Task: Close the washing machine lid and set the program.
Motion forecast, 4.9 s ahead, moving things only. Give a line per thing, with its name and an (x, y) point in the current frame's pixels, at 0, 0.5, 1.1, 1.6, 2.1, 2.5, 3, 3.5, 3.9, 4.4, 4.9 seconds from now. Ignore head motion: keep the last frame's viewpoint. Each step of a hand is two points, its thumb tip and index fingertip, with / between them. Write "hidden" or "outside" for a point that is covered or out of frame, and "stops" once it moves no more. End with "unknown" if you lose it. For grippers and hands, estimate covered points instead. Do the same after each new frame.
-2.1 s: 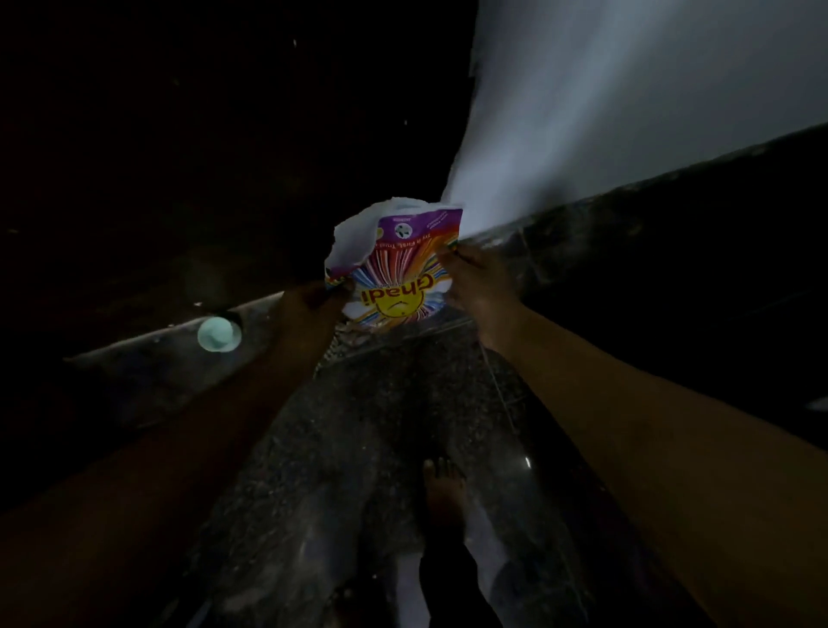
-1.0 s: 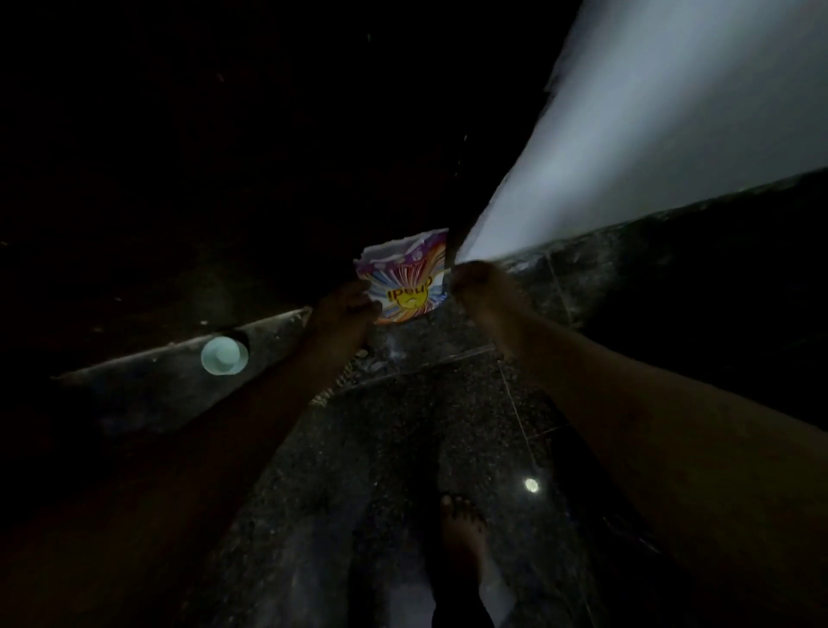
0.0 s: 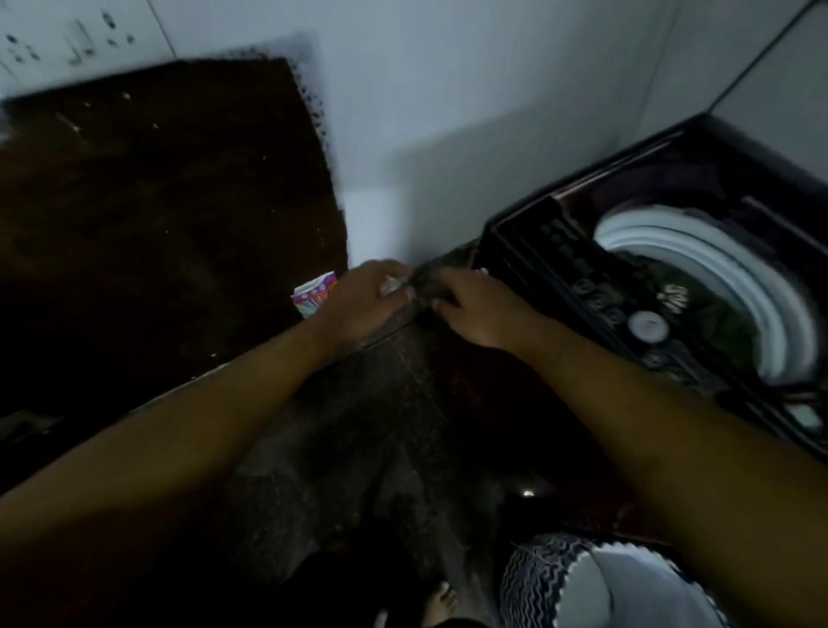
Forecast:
glass-panelled washing machine lid: (783, 91) (783, 91) (783, 91) outside outside outside outside (813, 205) (760, 243) (751, 249) (746, 256)
left hand: (413, 293)/(411, 280) (768, 157)/(768, 133) outside outside outside outside outside (703, 227)/(727, 194) (664, 258)/(681, 234) (642, 262)/(655, 239) (607, 302)/(628, 245)
right hand: (436, 304)/(432, 292) (808, 217)/(795, 186) outside outside outside outside outside (800, 311)/outside (743, 346)/(780, 312) (742, 346)/(778, 324) (698, 373)/(770, 368)

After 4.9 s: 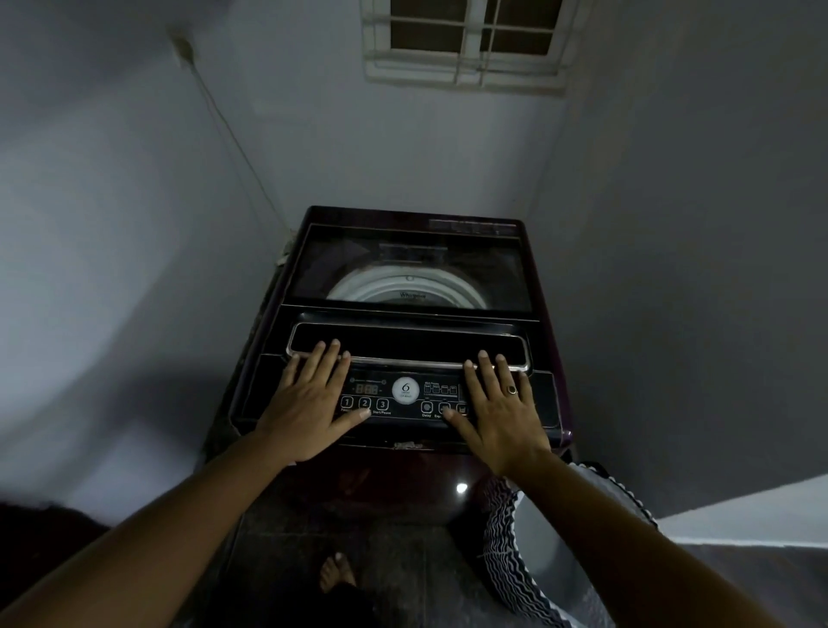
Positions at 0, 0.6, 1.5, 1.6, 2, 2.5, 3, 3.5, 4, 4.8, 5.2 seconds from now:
left hand: (368, 408)/(345, 351) (355, 458)/(334, 384) (352, 487)/(339, 396) (352, 488)/(338, 395) (353, 490)/(340, 395) (349, 490)/(341, 395) (354, 496)/(343, 395) (360, 497)/(351, 396) (366, 496)/(360, 397) stops
right hand: (450, 406)/(473, 361) (456, 444)/(492, 388) (445, 474)/(485, 397) (444, 474)/(485, 397) (444, 476)/(485, 396) (444, 479)/(485, 396) (443, 482)/(485, 397) (448, 487)/(485, 396) (455, 496)/(484, 398) stops

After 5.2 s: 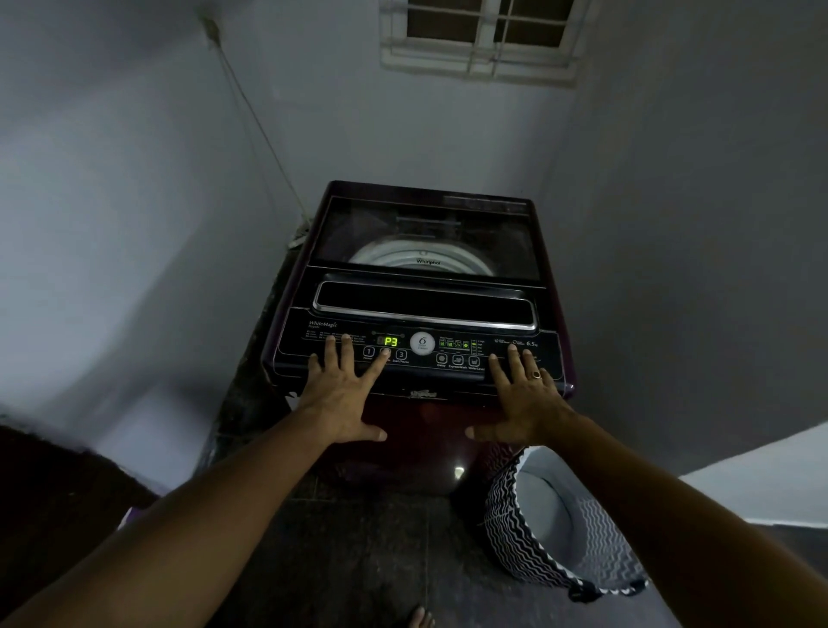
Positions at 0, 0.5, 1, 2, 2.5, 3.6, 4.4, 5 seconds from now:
left hand: (387, 436)/(383, 345) (386, 434)/(384, 345) (399, 414)/(398, 352) (350, 392)/(340, 333) (358, 424)/(349, 340) (364, 435)/(349, 341) (357, 442)/(348, 345) (358, 445)/(348, 347)

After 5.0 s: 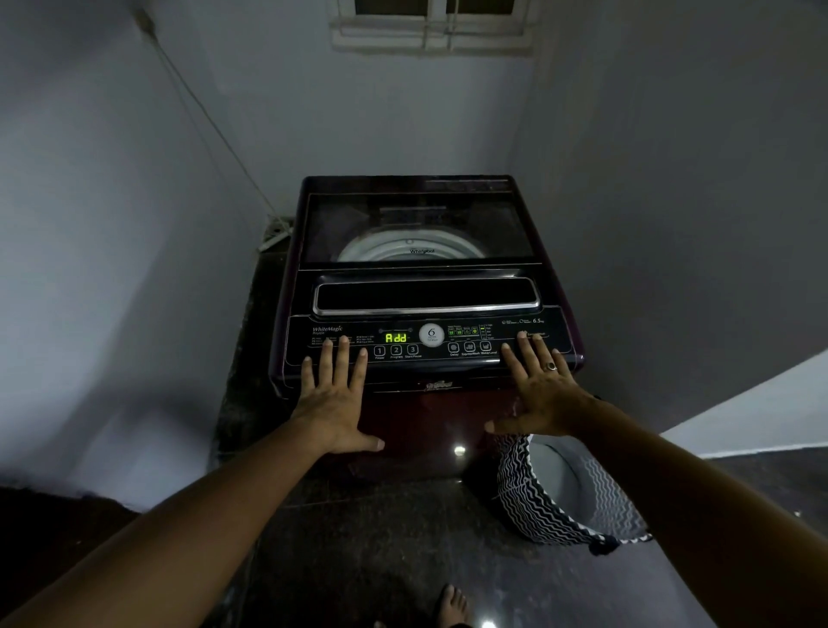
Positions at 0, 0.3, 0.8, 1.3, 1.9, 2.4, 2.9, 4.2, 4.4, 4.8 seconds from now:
left hand: (385, 447)/(358, 349) (388, 448)/(358, 349) (391, 447)/(356, 348) (389, 446)/(358, 349) (391, 435)/(351, 346) (395, 435)/(351, 346) (396, 433)/(352, 347) (397, 439)/(356, 356) stops
right hand: (486, 426)/(508, 342) (486, 429)/(507, 342) (485, 431)/(508, 342) (487, 430)/(508, 343) (493, 429)/(508, 343) (496, 432)/(507, 343) (499, 441)/(509, 349) stops

